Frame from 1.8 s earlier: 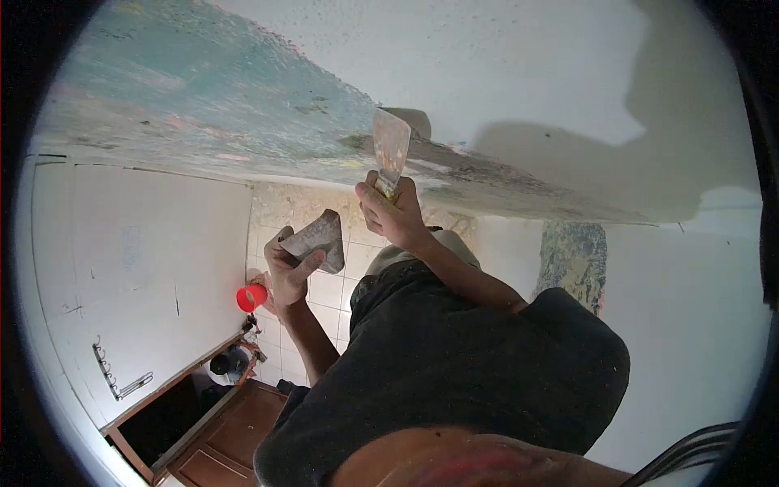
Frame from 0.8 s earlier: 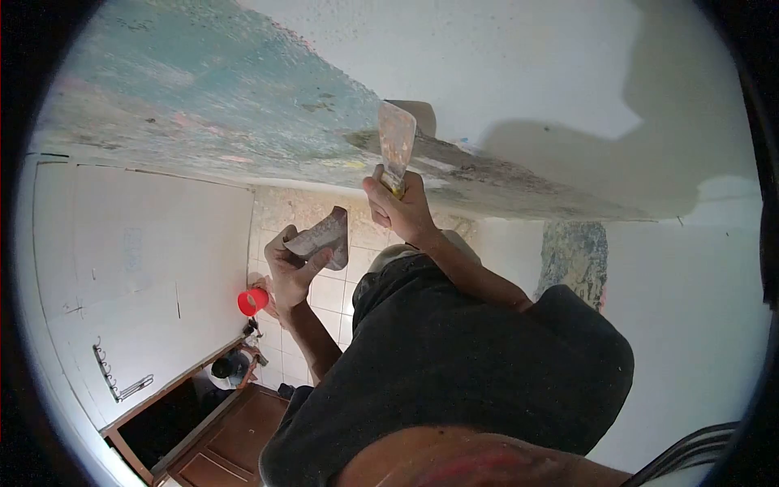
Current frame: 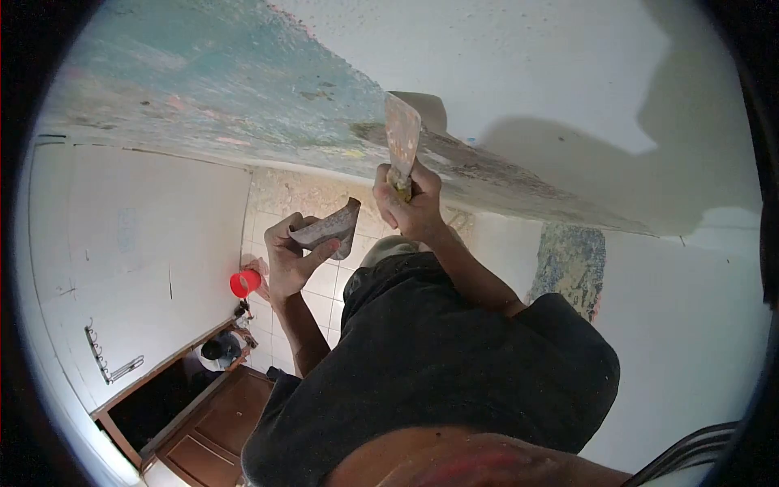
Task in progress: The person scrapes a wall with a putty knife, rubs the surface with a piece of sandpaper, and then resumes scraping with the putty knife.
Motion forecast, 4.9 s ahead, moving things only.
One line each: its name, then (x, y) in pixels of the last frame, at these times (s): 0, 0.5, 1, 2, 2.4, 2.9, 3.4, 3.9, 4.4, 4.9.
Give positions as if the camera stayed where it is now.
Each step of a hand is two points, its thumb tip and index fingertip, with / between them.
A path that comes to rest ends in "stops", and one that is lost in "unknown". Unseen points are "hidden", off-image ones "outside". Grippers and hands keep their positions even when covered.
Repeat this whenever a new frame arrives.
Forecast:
folded piece of sandpaper: (331, 230) (332, 235) (326, 236) (324, 245) (332, 246) (332, 249) (330, 245) (334, 241) (332, 243) (327, 248)
left hand: (337, 242)/(312, 243) (337, 249)/(316, 248) (333, 250)/(309, 254) (331, 257)/(310, 257) (336, 260)/(315, 261) (338, 262)/(318, 260) (336, 258)/(319, 256) (338, 253)/(319, 255) (337, 255)/(317, 257) (335, 261)/(317, 259)
right hand: (378, 184)/(376, 158) (362, 184)/(360, 167) (366, 183)/(370, 173) (370, 186)/(388, 138) (375, 184)/(386, 151) (370, 183)/(389, 137) (367, 188)/(386, 141) (372, 183)/(375, 162) (376, 180)/(377, 161) (374, 180)/(377, 156)

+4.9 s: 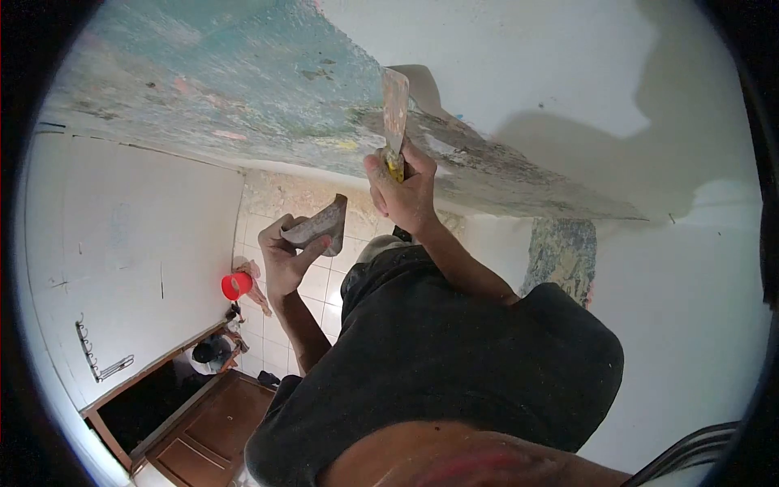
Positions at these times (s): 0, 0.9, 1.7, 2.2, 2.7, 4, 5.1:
putty knife with yellow handle: (394, 125) (382, 123) (375, 121) (379, 115) (386, 159) (516, 178) (340, 114)
folded piece of sandpaper: (320, 225) (327, 229) (319, 232) (318, 227) (356, 216) (453, 212) (480, 227)
left hand: (328, 238)/(309, 237) (335, 242)/(319, 237) (326, 244)/(307, 246) (326, 240)/(308, 239) (370, 230)/(359, 218) (469, 236)/(476, 217) (337, 139)/(347, 128)
right hand: (368, 154)/(371, 132) (349, 158)/(371, 115) (343, 159)/(361, 114) (347, 150)/(347, 132) (364, 202)/(376, 169) (477, 222)/(482, 116) (516, 236)/(513, 179)

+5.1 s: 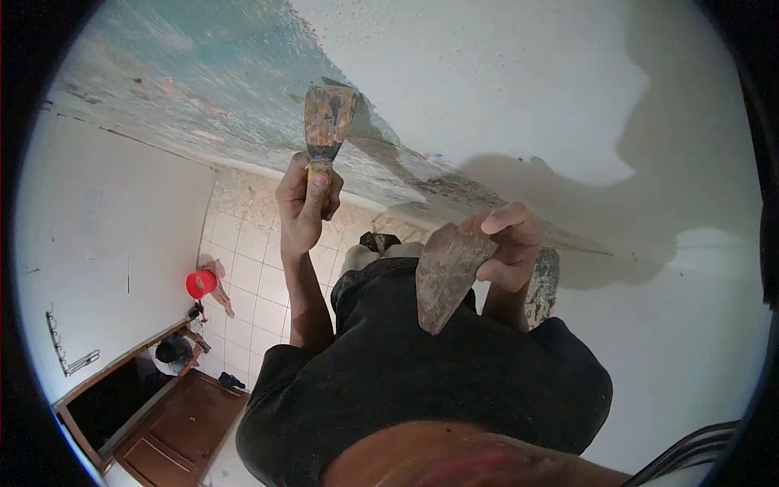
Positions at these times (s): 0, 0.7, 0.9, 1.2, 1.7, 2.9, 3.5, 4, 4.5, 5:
putty knife with yellow handle: (324, 144) (319, 133) (325, 138) (324, 136) (315, 134) (321, 132) (320, 127) (316, 129) (313, 132) (312, 135)
folded piece of sandpaper: (448, 270) (441, 272) (433, 277) (432, 273) (425, 279) (441, 286) (456, 283) (450, 290) (440, 295) (437, 297)
left hand: (319, 170)/(329, 158) (313, 167)/(324, 156) (316, 167)/(326, 157) (311, 163)/(324, 153) (304, 156)/(322, 146) (317, 156)/(334, 148) stops
right hand: (480, 281)/(483, 229) (463, 284)/(467, 231) (454, 285)/(461, 232) (455, 284)/(455, 235) (443, 288)/(441, 240) (447, 269)/(436, 251) (465, 266)/(456, 255) (454, 272)/(445, 268) (444, 281)/(436, 282) (439, 277)/(430, 277)

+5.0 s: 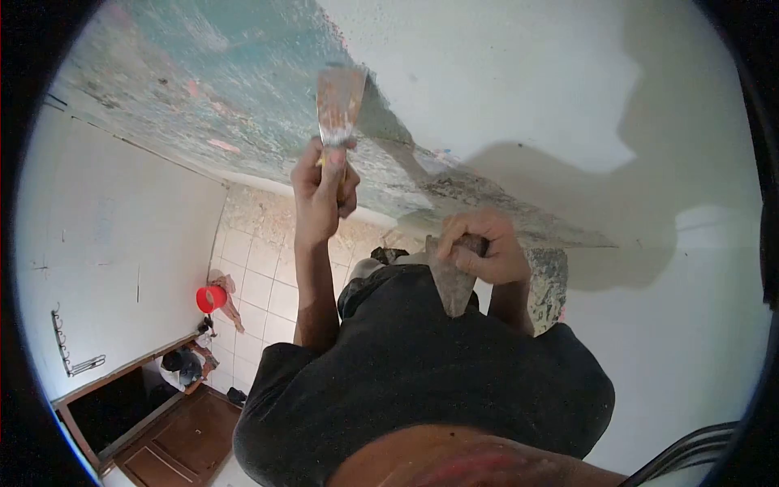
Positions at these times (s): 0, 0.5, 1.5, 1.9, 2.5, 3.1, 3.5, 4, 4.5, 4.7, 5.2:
putty knife with yellow handle: (336, 128) (328, 121) (323, 112) (320, 107) (320, 101) (322, 114) (332, 108) (307, 124) (285, 104) (299, 118) (338, 142)
folded piece of sandpaper: (454, 273) (455, 271) (450, 280) (448, 283) (450, 274) (454, 280) (464, 293) (464, 299) (455, 289) (450, 294) (465, 290)
left hand: (337, 148)/(351, 146) (331, 149)/(344, 145) (319, 134)/(336, 132) (316, 126)/(335, 125) (312, 128)/(330, 128) (320, 134)/(335, 134) (331, 131)/(349, 131) (308, 140)/(323, 140) (281, 128)/(276, 136) (290, 139)/(283, 133) (332, 163)/(324, 150)
right hand: (455, 254)/(446, 255) (450, 251)/(444, 253) (444, 262)/(440, 263) (440, 268)/(435, 263) (441, 259)/(435, 258) (452, 262)/(443, 264) (462, 270)/(454, 270) (461, 279)/(454, 280) (449, 270)/(443, 270) (444, 274)/(435, 276) (464, 272)/(455, 271)

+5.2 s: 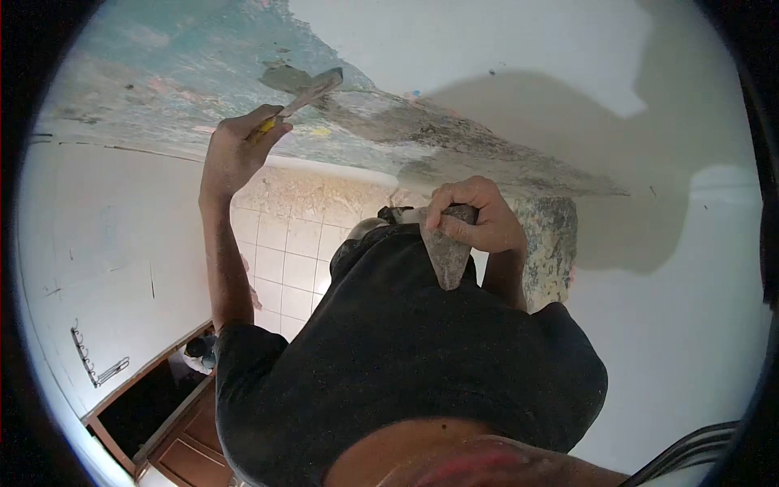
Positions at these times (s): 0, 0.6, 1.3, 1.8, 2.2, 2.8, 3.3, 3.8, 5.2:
putty knife with yellow handle: (296, 103) (310, 99) (319, 104) (325, 105) (327, 106) (327, 106) (335, 108) (326, 111) (305, 120)
folded piece of sandpaper: (448, 247) (460, 247) (466, 231) (477, 229) (453, 249) (473, 193) (453, 268) (500, 196) (380, 180)
left hand: (292, 126)/(284, 114) (306, 120)/(300, 106) (310, 124)/(302, 108) (312, 123)/(305, 111) (321, 123)/(310, 110) (316, 127)/(307, 114) (326, 127)/(317, 111) (321, 131)/(313, 117) (298, 143)/(290, 132)
right hand: (444, 226)/(435, 226) (453, 226)/(448, 226) (461, 213)/(451, 212) (468, 209)/(467, 197) (459, 272)/(440, 217) (481, 208)/(497, 163) (467, 285)/(454, 274) (473, 199)/(493, 200) (384, 201)/(363, 185)

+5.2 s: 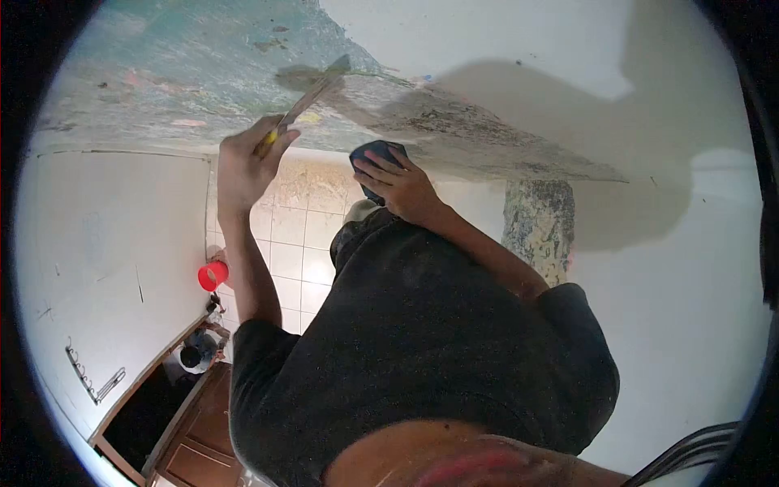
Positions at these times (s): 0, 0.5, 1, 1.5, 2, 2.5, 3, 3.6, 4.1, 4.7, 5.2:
putty knife with yellow handle: (299, 107) (317, 86) (330, 92) (327, 96) (320, 93) (321, 93) (315, 93) (316, 94) (342, 95) stops
folded piece of sandpaper: (377, 168) (479, 162) (531, 166) (528, 166) (521, 166) (519, 166) (525, 167) (517, 157) (502, 157) (497, 150) (511, 151)
left hand: (292, 133)/(283, 121) (302, 110)/(292, 96) (314, 114)/(306, 96) (321, 115)/(310, 101) (314, 115)/(304, 103) (315, 118)/(303, 105) (310, 117)/(299, 106) (318, 118)/(309, 104) (338, 113)/(324, 102) (334, 121)/(324, 107) (333, 119)/(324, 106)
right hand: (382, 189)/(360, 173) (475, 178)/(473, 160) (526, 181)/(534, 164) (523, 182)/(529, 165) (516, 185)/(519, 168) (516, 184)/(518, 166) (523, 184)/(524, 167) (513, 177)/(518, 160) (500, 183)/(501, 160) (499, 176)/(500, 155) (510, 179)/(513, 160)

